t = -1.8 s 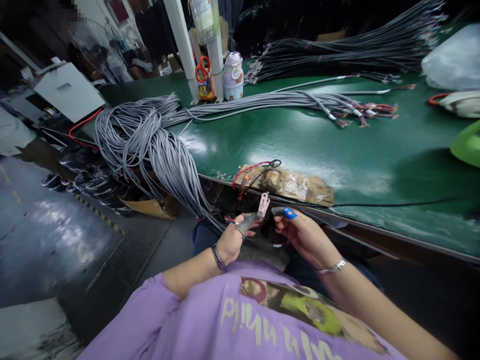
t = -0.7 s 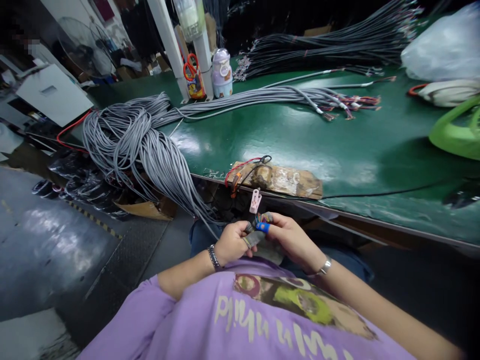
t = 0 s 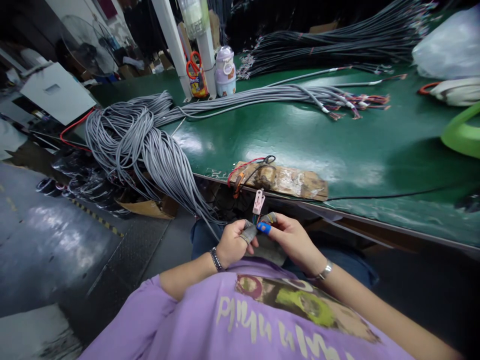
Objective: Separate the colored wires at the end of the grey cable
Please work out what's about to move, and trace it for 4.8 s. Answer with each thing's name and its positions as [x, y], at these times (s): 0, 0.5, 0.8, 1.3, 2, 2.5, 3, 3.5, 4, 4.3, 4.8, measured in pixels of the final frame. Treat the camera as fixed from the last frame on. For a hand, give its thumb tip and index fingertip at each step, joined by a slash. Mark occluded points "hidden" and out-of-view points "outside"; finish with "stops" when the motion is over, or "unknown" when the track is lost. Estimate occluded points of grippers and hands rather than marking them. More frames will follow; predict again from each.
grey cable with colored wires: [252, 227] [252, 226] [252, 227] [250, 226] [246, 225] [246, 225] [243, 224] [247, 222] [255, 221] stops
left hand: [259, 229]/[255, 238] [258, 226]/[257, 239] [261, 232]/[257, 240] [257, 227]/[255, 236] [249, 220]/[247, 230] [252, 226]/[249, 234] [245, 220]/[242, 229] [252, 222]/[250, 229] [260, 223]/[257, 228] [259, 222]/[255, 230] [260, 223]/[254, 235]
right hand: [258, 224]/[262, 228] [259, 222]/[265, 229] [255, 225]/[260, 226] [257, 223]/[260, 227] [255, 230]/[261, 235] [249, 221]/[256, 225] [263, 215]/[263, 221] [261, 196]/[257, 210] [263, 188]/[253, 199] [267, 186]/[253, 200] [264, 190]/[256, 203]

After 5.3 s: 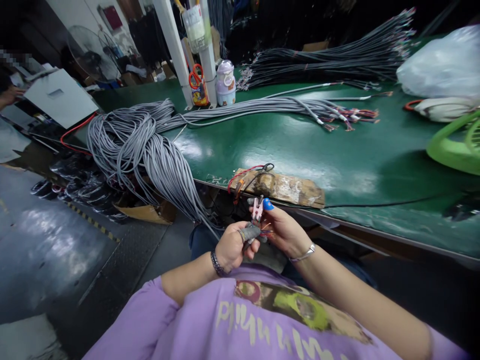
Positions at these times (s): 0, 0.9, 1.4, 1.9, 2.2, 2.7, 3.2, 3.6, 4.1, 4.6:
grey cable with colored wires: [253, 227] [250, 228] [250, 231] [248, 227] [250, 228] [249, 232] [257, 246] [256, 247] [250, 234] [248, 228]
left hand: [261, 226]/[257, 235] [257, 226]/[255, 234] [257, 230]/[253, 240] [254, 224]/[251, 234] [257, 226]/[255, 235] [255, 231]/[251, 242] [278, 250]/[267, 254] [278, 250]/[267, 255] [257, 232]/[256, 241] [254, 226]/[255, 233]
right hand: [261, 199]/[253, 205] [263, 196]/[255, 206] [263, 200]/[255, 205] [263, 200]/[256, 208] [261, 201]/[256, 206] [271, 208]/[257, 218] [261, 238]/[269, 244] [255, 243]/[264, 246] [276, 202]/[262, 215] [265, 202]/[257, 214]

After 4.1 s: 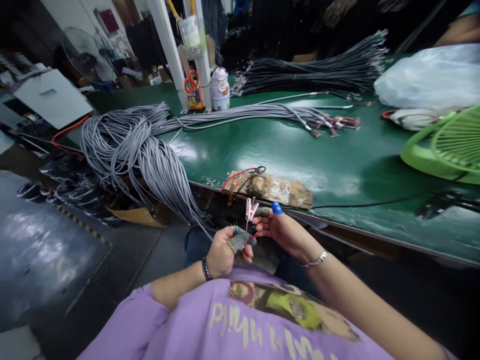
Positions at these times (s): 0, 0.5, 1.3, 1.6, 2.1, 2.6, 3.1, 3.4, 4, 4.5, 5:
left hand: [249, 232]/[248, 241] [246, 226]/[248, 234] [250, 233]/[248, 241] [252, 235]/[248, 244] [250, 234]/[249, 246] [251, 234]/[251, 243] [248, 232]/[246, 242] [246, 230]/[244, 239] [251, 223]/[248, 232] [249, 226]/[247, 234] [261, 243]/[254, 249]
right hand: [267, 203]/[255, 216] [257, 203]/[250, 215] [259, 200]/[248, 216] [256, 222]/[253, 227] [248, 228]/[251, 231] [246, 225]/[249, 230] [253, 225]/[256, 231] [260, 210]/[253, 219] [256, 197]/[245, 210] [261, 197]/[246, 209] [246, 233]/[252, 236]

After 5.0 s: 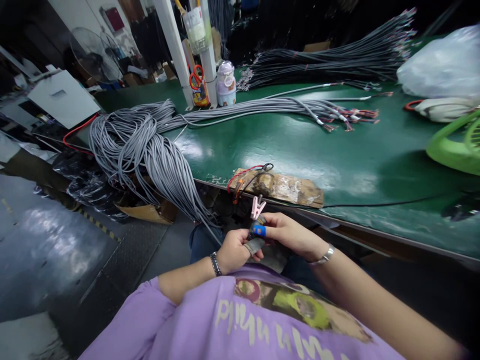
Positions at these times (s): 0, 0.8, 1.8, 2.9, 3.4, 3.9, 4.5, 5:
grey cable with colored wires: [252, 236] [249, 235] [243, 232] [242, 229] [240, 228] [242, 229] [242, 229] [245, 233]
left hand: [268, 242]/[260, 248] [262, 238]/[258, 249] [253, 232]/[252, 246] [250, 228]/[247, 236] [245, 225]/[244, 232] [248, 229]/[246, 236] [248, 229]/[247, 236] [255, 235]/[251, 242]
right hand: [252, 232]/[259, 235] [252, 229]/[256, 235] [250, 228]/[256, 233] [251, 226]/[256, 233] [251, 230]/[255, 235] [251, 227]/[257, 232] [250, 229]/[254, 232] [251, 229]/[254, 223]

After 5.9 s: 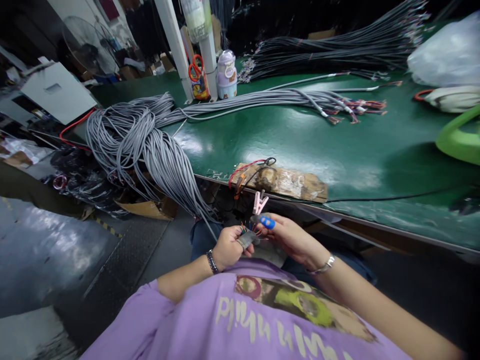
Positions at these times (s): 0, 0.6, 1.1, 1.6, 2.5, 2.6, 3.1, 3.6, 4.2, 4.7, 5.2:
grey cable with colored wires: [248, 232] [249, 230] [250, 219] [252, 221] [252, 219] [252, 219] [252, 221] [249, 225] [249, 220] stops
left hand: [259, 236]/[253, 243] [256, 233]/[255, 242] [258, 219]/[259, 231] [260, 221]/[260, 232] [261, 218]/[264, 229] [261, 218]/[264, 228] [261, 220]/[263, 230] [258, 225]/[260, 234] [259, 219]/[260, 228] [251, 222]/[256, 227] [257, 218]/[257, 225]
right hand: [259, 220]/[259, 223] [272, 203]/[271, 215] [270, 191]/[254, 208] [268, 188]/[254, 204] [271, 191]/[249, 203] [271, 190]/[249, 202] [270, 187]/[253, 201] [264, 191]/[254, 201] stops

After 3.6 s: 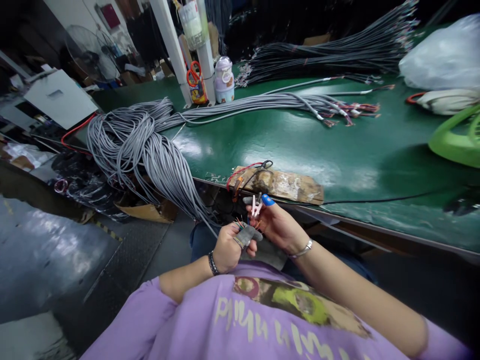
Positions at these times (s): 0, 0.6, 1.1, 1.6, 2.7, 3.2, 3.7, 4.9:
left hand: [255, 227]/[258, 237] [256, 221]/[258, 231] [248, 224]/[254, 230] [254, 221]/[255, 228] [269, 243]/[259, 249] [261, 234]/[255, 243] [257, 222]/[258, 229] [248, 222]/[247, 225]
right hand: [261, 194]/[252, 203] [262, 191]/[251, 202] [260, 195]/[252, 202] [261, 193]/[252, 202] [256, 225]/[261, 232] [251, 224]/[258, 229] [262, 198]/[256, 213] [262, 194]/[253, 205]

